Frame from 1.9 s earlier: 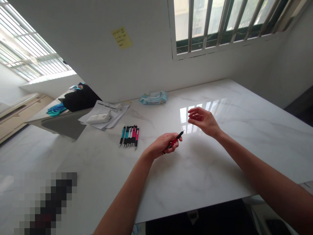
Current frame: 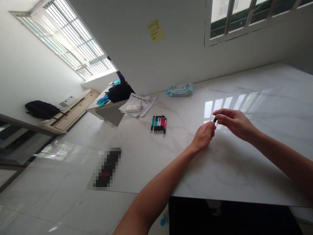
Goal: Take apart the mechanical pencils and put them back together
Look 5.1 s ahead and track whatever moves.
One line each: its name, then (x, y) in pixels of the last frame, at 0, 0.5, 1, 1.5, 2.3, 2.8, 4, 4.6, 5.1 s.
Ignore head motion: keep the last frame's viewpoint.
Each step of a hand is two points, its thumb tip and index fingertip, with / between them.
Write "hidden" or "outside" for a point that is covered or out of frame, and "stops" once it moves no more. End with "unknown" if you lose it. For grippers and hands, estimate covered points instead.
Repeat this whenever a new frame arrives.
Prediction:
pink mechanical pencil: (212, 127) (211, 125) (210, 122) (214, 125) (212, 123) (213, 121) (213, 122) (211, 124) (199, 119)
black pencil grip section: (215, 119) (215, 119) (214, 115) (216, 119) (215, 115) (216, 114) (227, 116) hidden hidden
thin pencil inner tube: hidden hidden hidden hidden hidden hidden (216, 113) (212, 110) (221, 109)
left hand: (215, 120)/(213, 131) (214, 121)/(212, 131) (213, 119)/(212, 129) (217, 124)/(218, 128) (216, 121)/(216, 127) (217, 120)/(218, 125) (219, 120)/(219, 121) (216, 119)/(216, 122) (211, 118)/(208, 118)
right hand: (216, 117)/(213, 115) (217, 115)/(213, 106) (217, 115)/(214, 103) (218, 118)/(213, 108) (218, 116)/(214, 107) (218, 115)/(214, 106) (227, 111)/(225, 110) (217, 113)/(213, 113) (221, 108)/(218, 109)

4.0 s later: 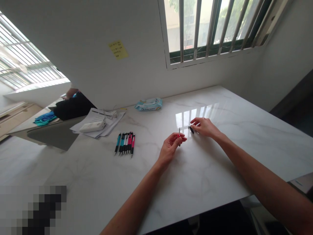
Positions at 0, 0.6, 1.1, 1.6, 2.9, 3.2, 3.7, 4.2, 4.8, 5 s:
pink mechanical pencil: (179, 139) (176, 141) (166, 137) (161, 136) (184, 126) (179, 136) (175, 132) (178, 129) (183, 123) (196, 119)
thin pencil inner tube: (179, 131) (176, 129) (182, 127) (178, 140) hidden hidden hidden hidden (196, 135) (196, 135)
left hand: (183, 137)/(184, 137) (180, 136)/(182, 138) (177, 135)/(176, 135) (171, 132)/(170, 134) (188, 127)/(188, 126) (176, 128)/(181, 128) (172, 127)/(166, 124) (173, 129)/(172, 128) (176, 133)/(176, 132) (178, 134)/(175, 133)
right hand: (191, 126)/(190, 125) (181, 131)/(178, 130) (183, 125)/(182, 126) (177, 143)/(177, 142) (195, 129)/(194, 128) (187, 124)/(186, 127) (177, 135)/(179, 136) (183, 125)/(182, 126) (188, 121)/(190, 119) (199, 120)/(199, 119)

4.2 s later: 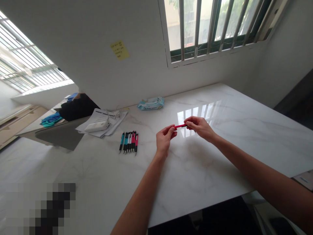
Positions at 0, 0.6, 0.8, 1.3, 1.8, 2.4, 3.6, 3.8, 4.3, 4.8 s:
pink mechanical pencil: (181, 126) (187, 121) (199, 117) (199, 127) (199, 128) (198, 131) stops
left hand: (176, 127)/(175, 125) (179, 131)/(179, 129) (180, 132)/(177, 131) (181, 131)/(180, 132) (183, 132)/(181, 132) (186, 134)/(185, 134) (187, 136)/(185, 132) (187, 136)/(185, 133) (184, 135)/(183, 132) (180, 133)/(180, 131)
right hand: (185, 123)/(185, 124) (191, 118)/(192, 116) (201, 118)/(201, 117) (201, 129)/(201, 128) (200, 127)/(199, 126) (199, 128)/(198, 127) (196, 127)/(194, 127) (195, 129)/(193, 128) (196, 129)/(192, 128) (193, 130)/(189, 127)

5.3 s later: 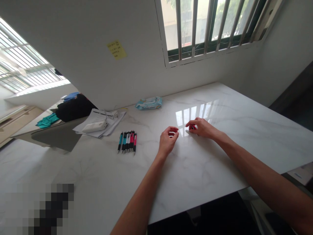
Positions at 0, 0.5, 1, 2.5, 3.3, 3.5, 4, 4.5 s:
pink mechanical pencil: (135, 142) (135, 142) hidden (163, 143) (182, 129) (183, 130) (173, 131) (175, 130)
black pencil grip section: (134, 149) hidden hidden (167, 142) (178, 122) (180, 120) (178, 126) (180, 126)
left hand: (179, 133)/(178, 131) (152, 135)/(148, 128) (150, 134)/(148, 130) (167, 144)/(172, 142) (187, 138)/(190, 141) (182, 141)/(189, 143) (173, 132)/(178, 127) (177, 130)/(179, 128)
right hand: (191, 129)/(186, 128) (189, 129)/(185, 128) (188, 128)/(185, 128) (184, 127)/(179, 129) (180, 124)/(178, 125) (180, 125)/(177, 125) (179, 121)/(183, 125) (180, 121)/(186, 127)

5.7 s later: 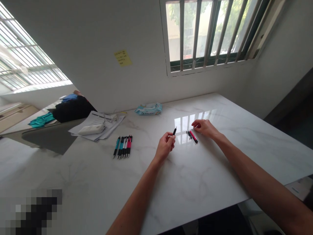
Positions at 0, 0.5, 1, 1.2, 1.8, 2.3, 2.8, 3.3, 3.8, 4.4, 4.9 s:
pink mechanical pencil: (172, 138) (177, 138) (179, 139) (181, 139) (178, 141) (179, 141) (178, 138) (178, 138) (178, 140) stops
black pencil grip section: (175, 131) (184, 133) (185, 132) (185, 132) (181, 136) (181, 136) (181, 131) (179, 130) (179, 130) (178, 131) (178, 123)
left hand: (176, 136)/(174, 138) (181, 140)/(180, 142) (182, 138)/(181, 146) (184, 138)/(182, 146) (181, 139)/(179, 147) (183, 138)/(181, 148) (181, 138)/(182, 142) (181, 137)/(183, 139) (181, 137)/(183, 139) (181, 137)/(182, 139) (183, 139)/(184, 140)
right hand: (196, 129)/(192, 127) (178, 136)/(190, 138) (178, 134)/(184, 138) (179, 135)/(185, 138) (178, 132)/(191, 138) (179, 132)/(189, 138) (179, 134)/(178, 134) (180, 134)/(176, 124) (181, 134)/(177, 125) (180, 132)/(178, 126) (182, 124)/(179, 116)

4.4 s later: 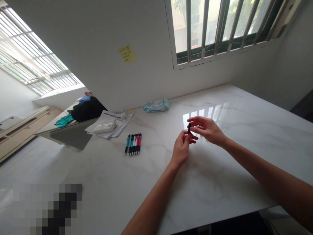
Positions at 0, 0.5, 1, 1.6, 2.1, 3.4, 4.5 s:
pink mechanical pencil: (188, 137) (190, 138) (191, 138) (191, 140) (189, 138) (175, 133) (178, 133)
black pencil grip section: (189, 127) (191, 118) (213, 121) (209, 126) stops
thin pencil inner tube: hidden (190, 128) (191, 127) (192, 128) (189, 126) (197, 140) (216, 130)
left hand: (192, 133)/(193, 135) (194, 135)/(195, 136) (194, 134)/(195, 136) (195, 135)/(196, 136) (192, 133)/(192, 135) (185, 129)/(184, 131) (187, 131)/(186, 133)
right hand: (191, 128)/(188, 122) (193, 120)/(190, 111) (212, 123)/(211, 119) (209, 123)/(207, 122) (204, 122)/(203, 122) (193, 138)/(191, 140) (216, 129)/(213, 126)

